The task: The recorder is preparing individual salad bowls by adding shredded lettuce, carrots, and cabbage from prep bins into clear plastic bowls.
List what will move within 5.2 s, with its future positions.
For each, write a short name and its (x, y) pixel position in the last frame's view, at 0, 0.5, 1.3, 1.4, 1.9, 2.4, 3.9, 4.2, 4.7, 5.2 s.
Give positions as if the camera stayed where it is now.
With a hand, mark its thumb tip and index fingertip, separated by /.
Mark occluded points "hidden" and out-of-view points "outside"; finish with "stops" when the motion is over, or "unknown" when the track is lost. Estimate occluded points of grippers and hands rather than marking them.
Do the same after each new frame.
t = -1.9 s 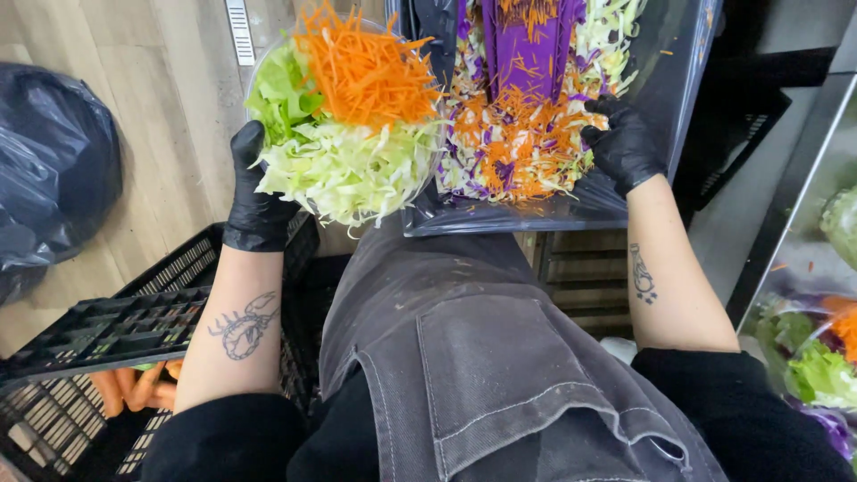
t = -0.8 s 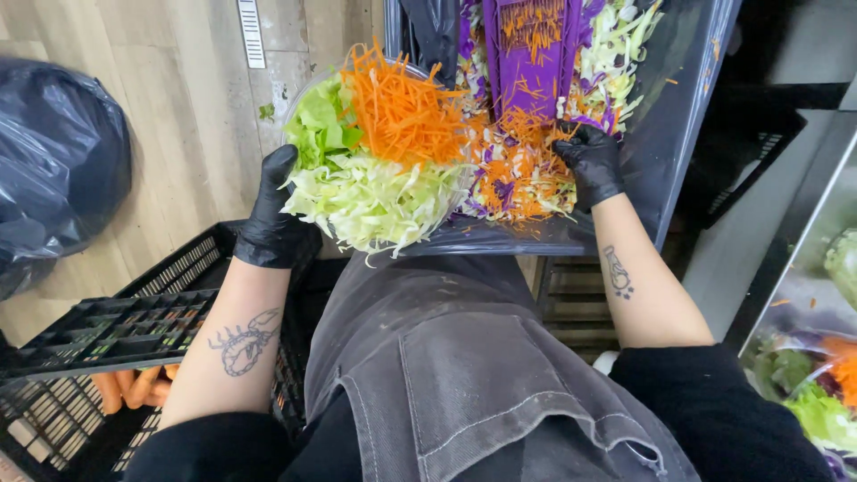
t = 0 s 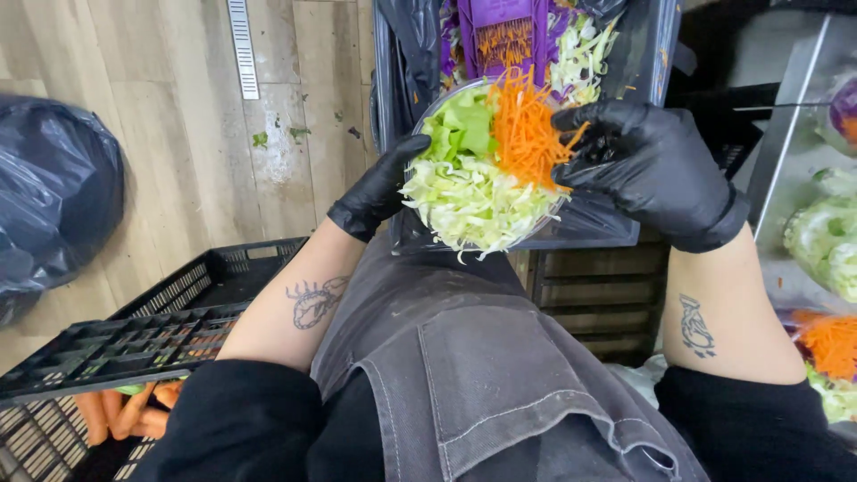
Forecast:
clear plastic bowl of lettuce, cabbage and carrot: (487, 166) (494, 171) (506, 174) (506, 173) (486, 138) outside outside outside outside outside
left hand: (426, 139)/(458, 135) (427, 144)/(461, 141) (441, 141)/(474, 141) (441, 140)/(474, 141) (407, 108)/(448, 107) (736, 142)/(747, 153) outside outside outside outside
right hand: (578, 177)/(572, 127) (575, 177)/(561, 141) (584, 142)/(596, 125) (593, 149)/(592, 127) (590, 153)/(598, 134) outside unknown

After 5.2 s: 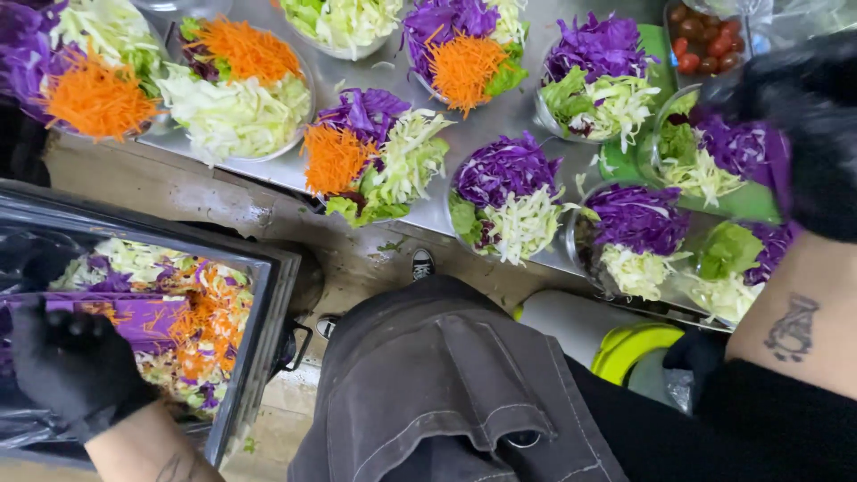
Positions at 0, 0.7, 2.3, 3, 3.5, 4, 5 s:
purple mandoline grater: (107, 319) (107, 319) (116, 382) (194, 430) (278, 409) (289, 378) (300, 368)
large peeled carrot: hidden hidden (53, 30) (189, 155) (253, 214) (325, 294) (327, 316)
left hand: (19, 319)/(40, 322) outside (91, 382)/(89, 395) (198, 480)/(187, 457) (306, 452)/(303, 430) (330, 413)/(322, 401) (341, 399)/(337, 390)
right hand: (773, 160)/(768, 141) (344, 317)/(336, 310) unknown

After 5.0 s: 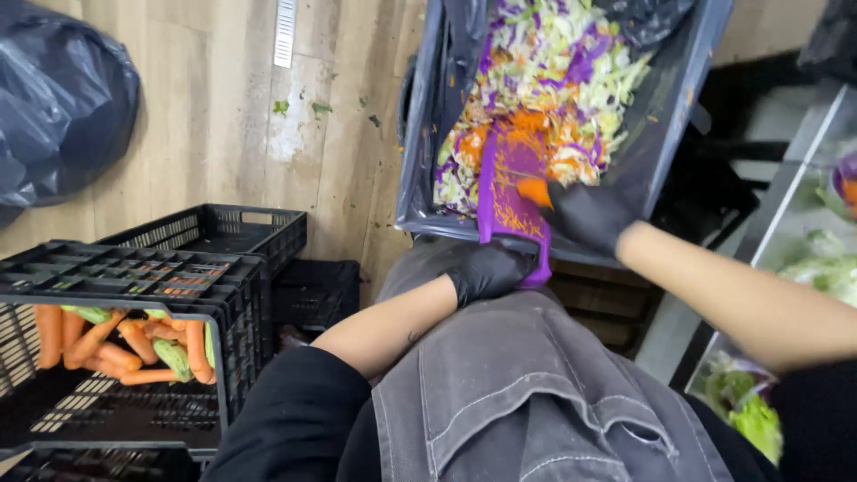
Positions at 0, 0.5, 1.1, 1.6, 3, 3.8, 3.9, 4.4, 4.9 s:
large peeled carrot: (538, 191) (524, 167) (514, 167) (515, 172) (531, 169) (532, 190) (523, 149) (526, 177) (523, 159)
right hand: (539, 207)/(536, 187) (534, 193)/(537, 177) (525, 190)/(525, 174) (529, 200)/(526, 181) (535, 199)/(538, 177) (539, 208)/(537, 180) (530, 183)/(537, 165) (530, 194)/(538, 176) (522, 177)/(531, 163)

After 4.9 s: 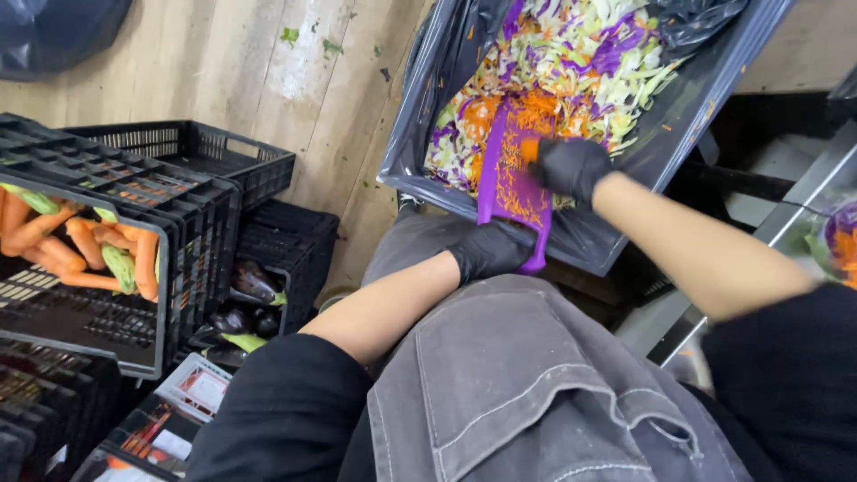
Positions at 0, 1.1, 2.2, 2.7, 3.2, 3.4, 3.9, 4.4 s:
purple mandoline grater: (517, 179) (512, 171) (523, 170) (519, 169) (519, 168) (517, 169) (517, 169) (523, 163)
large peeled carrot: (532, 150) (527, 126) (529, 153) (520, 148) (527, 129) (525, 150) (524, 144) (526, 171)
right hand: (535, 164)/(547, 151) (530, 159)/(544, 151) (538, 178)/(538, 173) (534, 167)/(537, 164) (539, 162)/(539, 161) (536, 168)/(538, 165) (532, 161)/(538, 159) (535, 176)/(541, 175)

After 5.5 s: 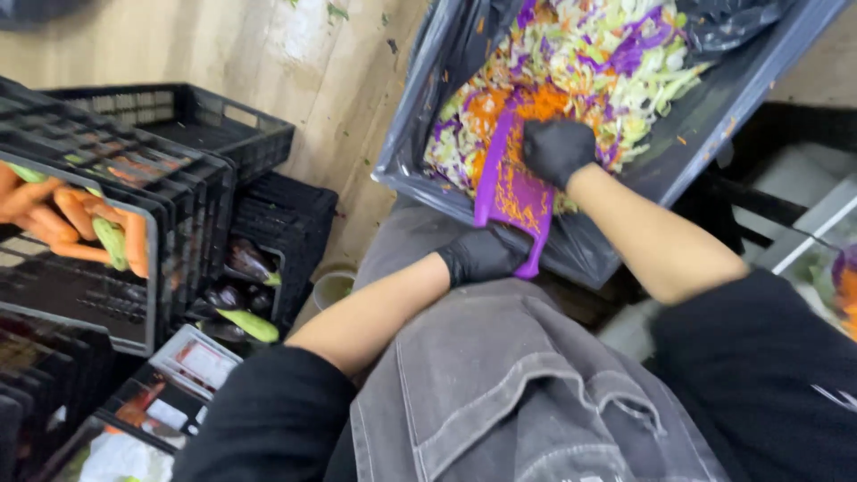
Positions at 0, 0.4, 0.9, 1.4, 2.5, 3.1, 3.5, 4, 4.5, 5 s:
large peeled carrot: hidden hidden hidden hidden hidden (560, 164) (556, 171) (561, 132) hidden hidden
right hand: (533, 163)/(534, 162) (528, 189)/(529, 188) (526, 168)/(529, 165) (526, 166)/(535, 162) (524, 154)/(529, 147) (541, 169)/(564, 161) (541, 170)/(563, 163) (544, 139)/(565, 144) (533, 140)/(554, 150) (523, 141)/(540, 152)

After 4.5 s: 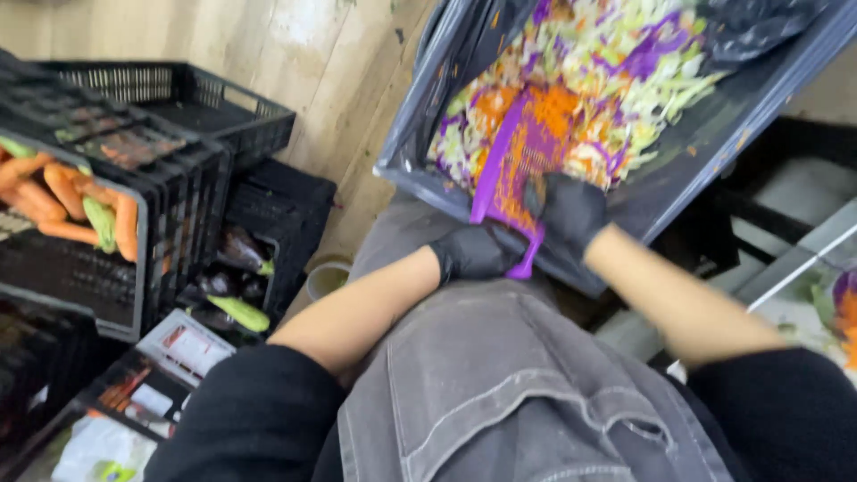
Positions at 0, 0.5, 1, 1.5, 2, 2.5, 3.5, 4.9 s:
right hand: (540, 133)/(560, 144) (528, 133)/(545, 145) (524, 161)/(538, 162) (546, 148)/(567, 136) (547, 125)/(557, 126) (543, 170)/(545, 156) (530, 160)/(536, 154) (546, 134)/(555, 142)

